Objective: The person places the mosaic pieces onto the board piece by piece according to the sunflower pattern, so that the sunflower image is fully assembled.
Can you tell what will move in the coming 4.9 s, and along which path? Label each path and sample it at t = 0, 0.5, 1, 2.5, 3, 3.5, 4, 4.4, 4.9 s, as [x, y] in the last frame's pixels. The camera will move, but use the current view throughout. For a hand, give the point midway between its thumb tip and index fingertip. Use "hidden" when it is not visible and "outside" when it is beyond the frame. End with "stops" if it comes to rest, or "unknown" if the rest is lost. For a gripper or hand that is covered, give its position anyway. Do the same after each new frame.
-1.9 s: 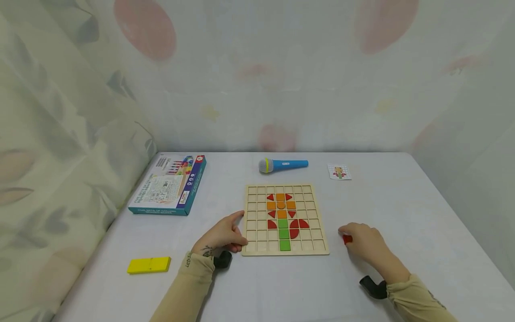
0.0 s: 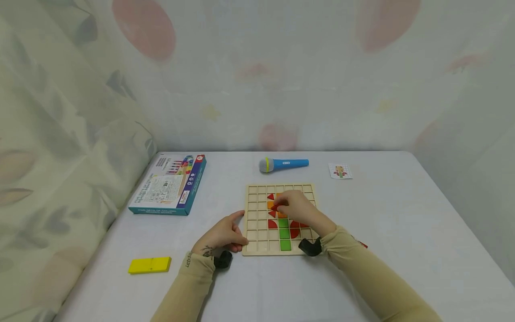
red quarter-circle mosaic piece: [275, 208] [263, 224] stops
red quarter-circle mosaic piece: [364, 244] [364, 244] [364, 244] [364, 244] [360, 247] [354, 243] [302, 220] [275, 227] [274, 232]
right hand: [270, 209] [256, 224] [255, 226] [336, 226] [356, 249] [352, 248] [300, 223] [271, 231] [269, 234]

